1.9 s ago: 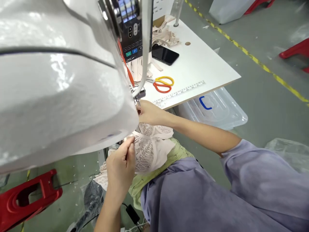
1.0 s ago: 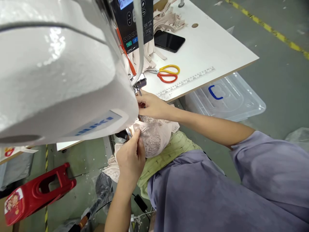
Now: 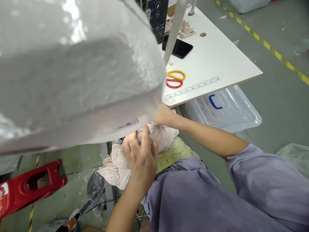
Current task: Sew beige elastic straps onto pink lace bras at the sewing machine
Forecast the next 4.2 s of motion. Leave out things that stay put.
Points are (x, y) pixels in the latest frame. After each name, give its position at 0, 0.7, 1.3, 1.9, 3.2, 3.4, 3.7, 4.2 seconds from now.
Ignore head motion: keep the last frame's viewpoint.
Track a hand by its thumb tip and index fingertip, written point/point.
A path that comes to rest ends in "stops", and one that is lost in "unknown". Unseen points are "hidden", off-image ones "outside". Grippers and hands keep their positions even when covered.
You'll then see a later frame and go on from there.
pink lace bra: (159, 135) (161, 134) (150, 140) (151, 139) (171, 162) (170, 162) (162, 151) (152, 154)
red and yellow scissors: (173, 79) (173, 79) (173, 79) (173, 79) (173, 79) (173, 79) (170, 80) (194, 114)
beige elastic strap: hidden hidden hidden (138, 130) (152, 148) (151, 148) (145, 157) (137, 155)
left hand: (153, 140)/(145, 126) (152, 140)/(146, 126) (125, 136)/(131, 132) (120, 139)/(123, 136) (150, 150)/(154, 158) (151, 152)/(153, 159) (149, 159)/(150, 161) (141, 158)/(146, 158)
right hand: (138, 111)/(140, 110) (138, 110)/(138, 109) (149, 123)/(148, 120) (144, 127)/(147, 121) (160, 156)/(157, 156) (159, 153)/(156, 153) (173, 84)/(173, 84) (190, 122)/(196, 115)

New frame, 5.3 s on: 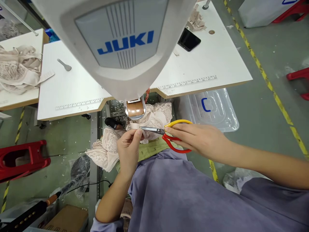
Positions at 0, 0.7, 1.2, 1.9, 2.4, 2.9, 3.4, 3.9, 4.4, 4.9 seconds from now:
pink lace bra: (152, 129) (151, 130) (144, 143) (138, 129) (154, 132) (145, 128) (139, 130) (131, 128) (134, 129) (137, 129)
red and yellow scissors: (171, 134) (182, 86) (180, 73) stops
beige elastic strap: (136, 126) (133, 128) (127, 126) (95, 138) (144, 130) (148, 134) (151, 138) (145, 133) (149, 131) (154, 133)
left hand: (140, 130)/(144, 134) (139, 129)/(138, 136) (121, 131)/(123, 135) (58, 124)/(63, 130) (147, 132)/(146, 139) unknown
right hand: (178, 137)/(164, 131) (182, 90)/(181, 80) (153, 151)/(154, 149) (172, 117)/(170, 113) (146, 131)/(145, 131) (152, 120)/(152, 122) (152, 139)/(148, 132) (154, 128)/(150, 130) (149, 132)/(150, 133) (152, 134)/(153, 136)

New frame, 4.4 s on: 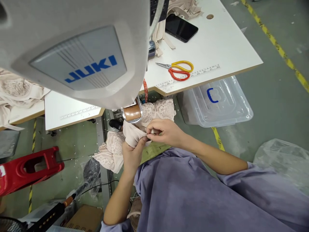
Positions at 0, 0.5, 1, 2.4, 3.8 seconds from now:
pink lace bra: (133, 133) (136, 133) (137, 131) (138, 131) (131, 116)
beige elastic strap: (149, 134) (153, 136) (153, 128) (158, 127) (141, 105)
left hand: (146, 136)/(145, 131) (150, 137)/(150, 135) (149, 134)/(149, 137) (149, 132)/(147, 126) (136, 127)/(137, 108)
right hand: (148, 135)/(149, 136) (152, 137)/(153, 139) (157, 129)/(152, 129) (154, 130)/(152, 131) (138, 106)/(137, 108)

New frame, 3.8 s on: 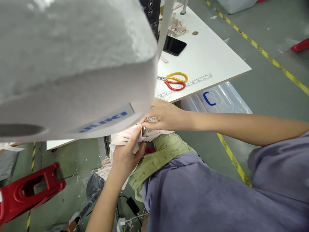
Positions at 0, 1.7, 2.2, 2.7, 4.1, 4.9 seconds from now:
pink lace bra: (135, 134) (142, 135) (154, 133) (144, 132) (151, 144) (149, 144)
beige elastic strap: (144, 122) hidden hidden hidden (153, 145) (149, 144)
left hand: (142, 143)/(141, 126) (141, 138)/(133, 125) (141, 138)/(133, 125) (141, 138)/(133, 125) (153, 144)/(156, 154) (147, 144)/(150, 151)

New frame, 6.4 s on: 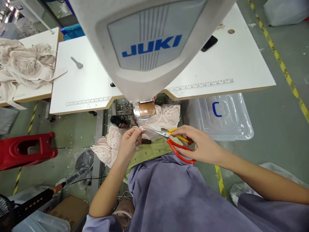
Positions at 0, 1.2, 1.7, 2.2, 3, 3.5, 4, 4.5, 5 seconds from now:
pink lace bra: (149, 132) (149, 126) (163, 129) (146, 119) (143, 115) (149, 112) (149, 110) (154, 108) (154, 124)
red and yellow scissors: (175, 140) (194, 59) stops
beige elastic strap: (142, 130) (140, 127) hidden hidden hidden hidden hidden hidden (164, 93)
left hand: (142, 129)/(144, 135) (145, 128)/(146, 134) (153, 140)/(156, 125) (162, 140)/(147, 113) (150, 126)/(142, 106) (146, 127)/(140, 108) (148, 126)/(143, 108) (154, 124)/(149, 106) (176, 149)/(163, 120)
right hand: (175, 146)/(170, 137) (171, 112)/(169, 101) (166, 113)/(167, 120) (155, 101)/(157, 101) (147, 86)/(146, 88) (151, 83)/(150, 83) (159, 83)/(158, 85) (162, 86)/(159, 87) (167, 109)/(164, 112)

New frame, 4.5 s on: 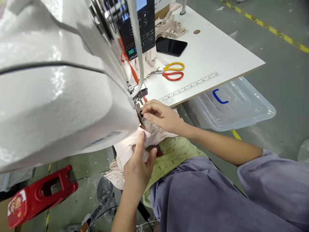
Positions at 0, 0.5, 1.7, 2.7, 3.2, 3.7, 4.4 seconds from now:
pink lace bra: (145, 135) (149, 154) (167, 131) (203, 179) (190, 152) (178, 168) (162, 148)
beige elastic strap: hidden (149, 121) (184, 115) hidden hidden hidden hidden
beige elastic strap: hidden hidden hidden hidden (137, 71) (169, 150) (151, 121)
left hand: (151, 150)/(141, 133) (181, 171)/(156, 148) (144, 140)/(142, 132) unknown
right hand: (145, 115)/(143, 115) (155, 138)/(156, 137) (191, 113)/(196, 105) (185, 189)/(187, 180) (138, 71)/(137, 71) (176, 157)/(172, 152) (149, 115)/(153, 119)

